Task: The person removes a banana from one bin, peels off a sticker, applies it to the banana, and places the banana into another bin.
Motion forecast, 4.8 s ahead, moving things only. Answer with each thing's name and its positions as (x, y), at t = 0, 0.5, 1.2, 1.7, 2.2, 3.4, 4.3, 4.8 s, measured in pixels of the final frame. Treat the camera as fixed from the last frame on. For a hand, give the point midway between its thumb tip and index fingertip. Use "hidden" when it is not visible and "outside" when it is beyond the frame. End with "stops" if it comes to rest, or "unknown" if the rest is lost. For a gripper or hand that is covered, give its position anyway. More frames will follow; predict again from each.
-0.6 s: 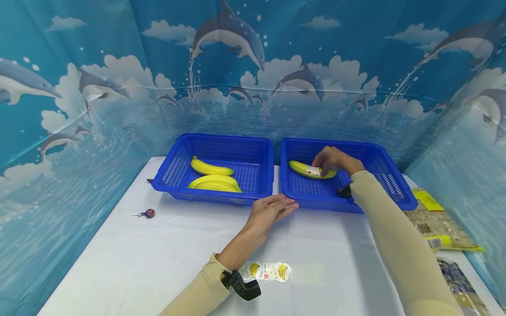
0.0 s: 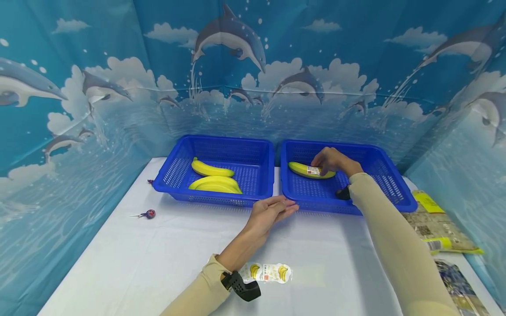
left hand: (295, 200) (293, 203) (260, 190) (209, 170) (180, 166) (162, 179) stops
right hand: (324, 170) (323, 163) (310, 154) (284, 153) (258, 150) (234, 157) (231, 165) (231, 170)

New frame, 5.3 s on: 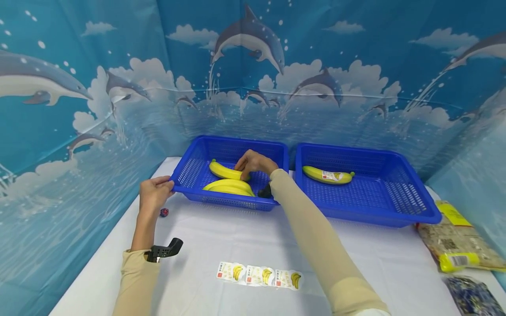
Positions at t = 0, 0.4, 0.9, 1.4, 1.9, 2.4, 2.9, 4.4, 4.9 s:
yellow banana: (229, 173) (236, 169) (247, 160) (261, 174) (274, 195) (289, 219) (290, 247) (291, 261) (291, 260)
left hand: (179, 180) (179, 180) (179, 181) (179, 182) (179, 183) (179, 183) (180, 182) (180, 183) (189, 164)
right hand: (245, 173) (252, 165) (267, 156) (284, 168) (300, 191) (317, 216) (318, 245) (318, 260) (318, 260)

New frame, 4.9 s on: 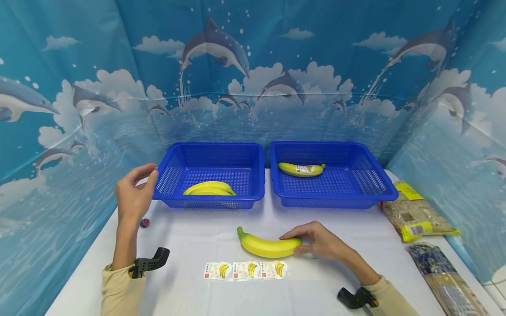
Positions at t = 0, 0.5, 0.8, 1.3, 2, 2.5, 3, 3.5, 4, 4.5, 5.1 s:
yellow banana: (269, 248) (269, 247) (270, 246) (270, 244) (270, 242) (268, 238) stops
banana label sticker: (274, 269) (274, 269) (274, 269) (274, 269) (274, 269) (272, 271) (284, 264) (286, 258) (286, 252) (286, 252) (287, 259)
sticker backing strip: (263, 270) (263, 270) (263, 270) (263, 270) (264, 274) (262, 274) (270, 269) (272, 266) stops
left hand: (164, 168) (239, 199) (262, 232) (266, 270) (263, 275) (264, 275) (278, 264) (281, 260) stops
right hand: (295, 246) (295, 246) (294, 245) (295, 241) (296, 237) (295, 233) (283, 260) (283, 259) (284, 256) (288, 258) (292, 257)

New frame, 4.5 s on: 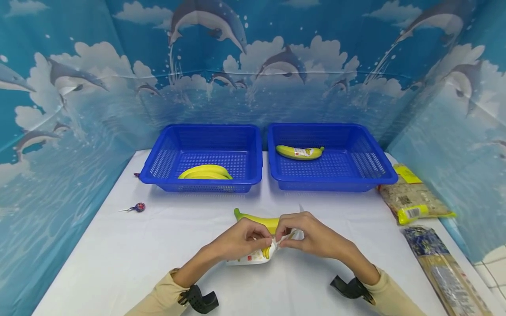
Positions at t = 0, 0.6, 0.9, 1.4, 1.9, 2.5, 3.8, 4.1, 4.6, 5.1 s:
banana label sticker: (284, 239) (285, 245) (289, 249) (287, 250) (285, 245) (283, 235) (272, 228) stops
sticker backing strip: (272, 249) (272, 251) (272, 254) (270, 257) (267, 263) stops
left hand: (280, 244) (278, 243) (279, 246) (278, 249) (278, 255) (278, 240) (268, 227) (267, 226) (266, 226) (287, 246)
right hand: (285, 245) (290, 243) (290, 245) (291, 243) (291, 241) (283, 230) (285, 226) stops

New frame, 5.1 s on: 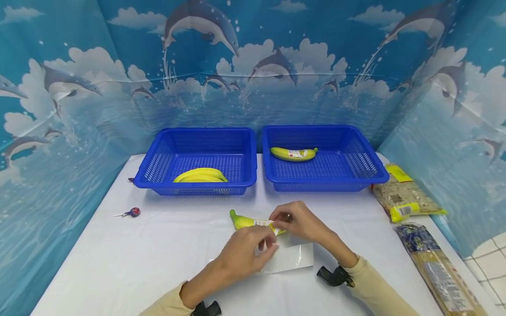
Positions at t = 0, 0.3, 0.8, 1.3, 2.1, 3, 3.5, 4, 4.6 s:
yellow banana: (259, 226) (259, 226) (259, 226) (261, 229) (261, 229) (261, 229) (260, 229) (266, 229) (279, 217)
banana label sticker: (266, 226) (266, 229) (269, 229) (266, 230) (266, 229) (265, 229) (265, 229) (271, 228) (291, 216)
left hand: (282, 245) (291, 276) (278, 241) (267, 227) (267, 229) (266, 227) (264, 229) (269, 226) (279, 212)
right hand: (279, 225) (280, 225) (280, 225) (280, 225) (278, 225) (276, 228) (277, 231) (278, 229) (291, 220)

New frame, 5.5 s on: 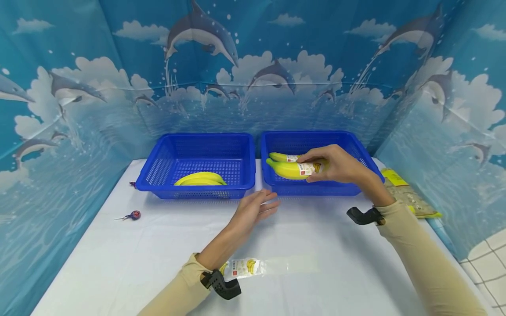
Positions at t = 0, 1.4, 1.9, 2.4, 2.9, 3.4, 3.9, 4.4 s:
banana label sticker: (310, 169) (302, 160) (299, 161) (299, 167) stops
right hand: (311, 172) (303, 163) (301, 164) (298, 165) (298, 166) (299, 165) (299, 161) (300, 155)

